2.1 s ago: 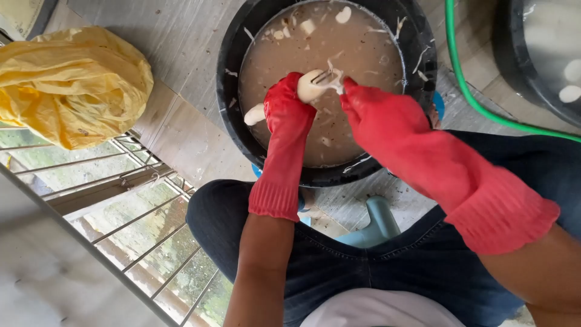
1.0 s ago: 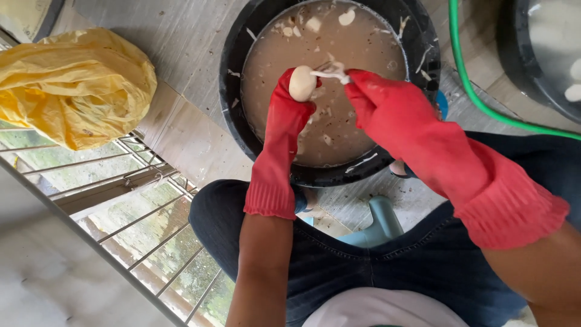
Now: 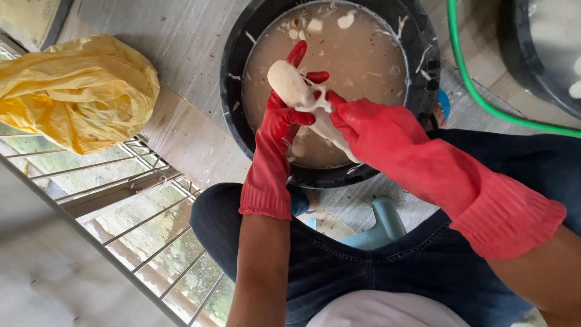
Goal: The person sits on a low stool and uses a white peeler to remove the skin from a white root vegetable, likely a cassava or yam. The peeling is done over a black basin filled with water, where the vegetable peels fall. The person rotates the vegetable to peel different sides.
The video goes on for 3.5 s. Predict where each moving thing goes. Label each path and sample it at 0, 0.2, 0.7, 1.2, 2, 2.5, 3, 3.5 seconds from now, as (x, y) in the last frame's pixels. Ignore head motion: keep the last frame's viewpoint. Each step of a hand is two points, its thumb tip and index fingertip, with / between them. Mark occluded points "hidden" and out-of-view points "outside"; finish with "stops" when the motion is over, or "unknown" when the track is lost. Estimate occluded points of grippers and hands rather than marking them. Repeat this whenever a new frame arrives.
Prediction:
white Y-shaped peeler: (321, 103) (323, 75) (325, 62) (327, 79) (371, 51) (375, 50) (430, 23) (387, 36)
slender peeled white root: (311, 109) (318, 107) (317, 112) (322, 119) (308, 98) (308, 94) (309, 90) (379, 88)
left hand: (318, 123)/(316, 70) (320, 119)/(314, 55) (315, 126)/(327, 80) (291, 108)/(323, 82) (313, 77)/(292, 60) (324, 92)/(310, 92) (315, 106)/(315, 101) (373, 108)/(371, 85)
right hand: (350, 111)/(346, 97) (343, 108)/(333, 69) (346, 82)/(337, 58) (346, 89)/(337, 79) (387, 76)/(385, 45) (400, 86)/(386, 38) (449, 56)/(450, 14) (405, 67)/(403, 30)

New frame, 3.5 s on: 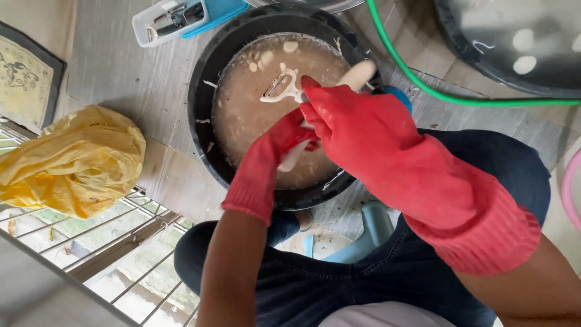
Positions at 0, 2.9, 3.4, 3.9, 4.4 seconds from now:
white Y-shaped peeler: (290, 90) hidden (291, 78) (244, 93) (252, 121)
thick tapered white root: hidden (257, 89) (258, 103) (234, 100) (209, 118)
left hand: (321, 137)/(320, 113) (264, 108)/(268, 108) (263, 135)/(262, 138) (261, 137)/(265, 119) (244, 149)/(242, 136)

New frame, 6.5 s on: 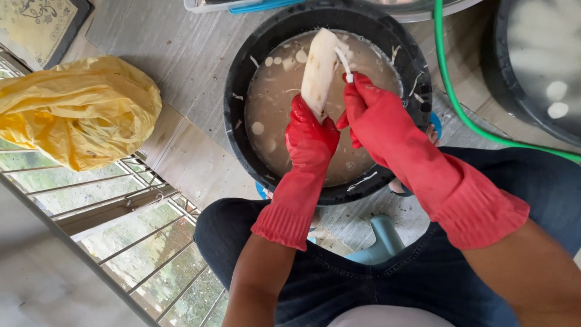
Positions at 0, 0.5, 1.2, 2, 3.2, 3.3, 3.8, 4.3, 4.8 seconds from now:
white Y-shaped peeler: (346, 68) (348, 77) (378, 72) (360, 61) (346, 92) (362, 62) (359, 76) (357, 85) (324, 127)
thick tapered white root: (319, 75) (317, 76) (346, 77) (326, 83) (314, 76) (321, 77) (322, 75) (321, 76) (317, 75)
left hand: (331, 114)/(308, 104) (334, 118)/(315, 105) (342, 133)/(328, 113) (349, 132)/(342, 104) (326, 122)/(312, 98) (327, 124)/(312, 98) (321, 121)/(299, 85) (315, 126)/(295, 86) (315, 118)/(291, 81)
right hand: (345, 88)/(341, 82) (351, 97)/(350, 84) (354, 76)/(356, 83) (366, 86)/(367, 64) (357, 115)/(353, 103) (367, 84)/(362, 75) (363, 97)/(362, 93) (361, 107)/(363, 94) (331, 139)/(330, 136)

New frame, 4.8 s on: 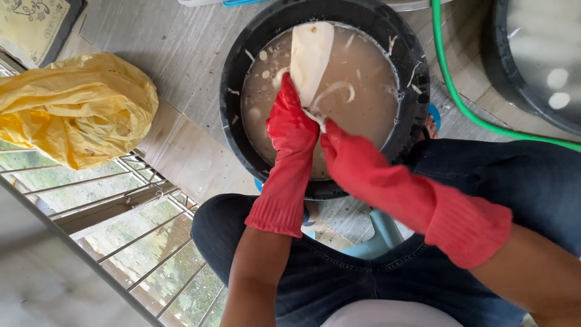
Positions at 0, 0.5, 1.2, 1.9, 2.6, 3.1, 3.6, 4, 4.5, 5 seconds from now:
white Y-shaped peeler: (317, 118) (351, 62) (377, 50) (376, 37) (373, 38) (342, 102) (354, 64) (350, 60) (347, 76) (350, 66)
thick tapered white root: (310, 64) (320, 67) (347, 78) (332, 79) (323, 73) (311, 66) (328, 73) (327, 75) (308, 64) (318, 67)
left hand: (309, 110)/(283, 72) (320, 118)/(292, 76) (345, 123)/(324, 87) (346, 132)/(345, 108) (335, 122)/(329, 100) (325, 109)/(318, 100) (329, 118)/(317, 98) (336, 119)/(316, 105) (326, 107)/(301, 91) (326, 109)/(308, 95)
right hand: (324, 130)/(324, 127) (362, 71)/(356, 80) (344, 75)/(349, 67) (389, 58)/(377, 45) (383, 59)/(375, 50) (356, 125)/(346, 110) (365, 86)/(357, 80) (362, 82)/(351, 85) (348, 106)/(338, 95) (356, 89)/(350, 74)

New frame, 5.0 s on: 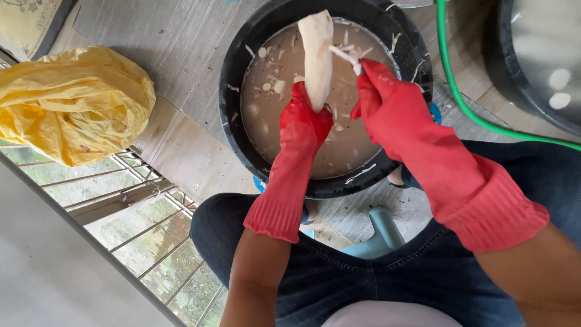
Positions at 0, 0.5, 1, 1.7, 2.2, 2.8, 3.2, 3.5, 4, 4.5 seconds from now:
white Y-shaped peeler: (351, 60) (327, 101) (353, 64) (365, 45) (366, 45) (365, 51) (371, 44) (373, 46) (374, 51) (352, 71)
thick tapered white root: (318, 62) (308, 59) (331, 71) (336, 66) (324, 66) (311, 64) (329, 70) (328, 70) (324, 70) (323, 69)
left hand: (325, 104)/(307, 90) (315, 105)/(298, 90) (326, 116)/(314, 100) (331, 125)/(309, 88) (317, 113)/(302, 86) (318, 113)/(297, 87) (318, 113)/(313, 83) (316, 113)/(311, 83) (316, 115)/(309, 85) (317, 115)/(307, 87)
right hand: (358, 84)/(352, 68) (341, 121)/(334, 106) (361, 64)/(351, 90) (369, 69)/(371, 53) (377, 60)/(371, 60) (373, 79)/(367, 61) (385, 68)/(366, 61) (389, 66)/(365, 67) (389, 77)/(370, 67) (369, 93)/(360, 76)

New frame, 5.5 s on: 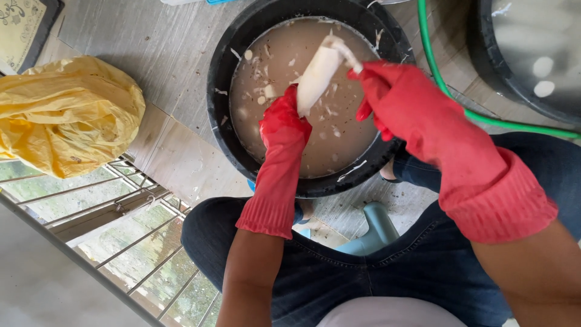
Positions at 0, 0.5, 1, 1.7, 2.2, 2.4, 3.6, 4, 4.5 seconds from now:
white Y-shaped peeler: (350, 58) (345, 53) (344, 54) (325, 69) (345, 56) (364, 45) (328, 45) (331, 43) (312, 63)
thick tapered white root: (319, 75) (325, 78) (318, 74) (309, 69) (302, 61) (337, 75) (296, 64) stops
left hand: (301, 122)/(297, 87) (305, 126)/(301, 99) (303, 127)/(296, 102) (309, 116)/(293, 96) (320, 114)/(289, 96) (348, 134)/(336, 120) (325, 109)/(315, 102) (321, 109)/(315, 104) (319, 111)/(308, 101)
right hand: (365, 78)/(346, 78) (352, 73)/(353, 62) (355, 70)/(356, 60) (325, 82)/(332, 84) (322, 79)/(331, 71) (331, 76)/(337, 66) (353, 79)/(339, 53) (351, 73)/(349, 44) (338, 103)/(329, 57)

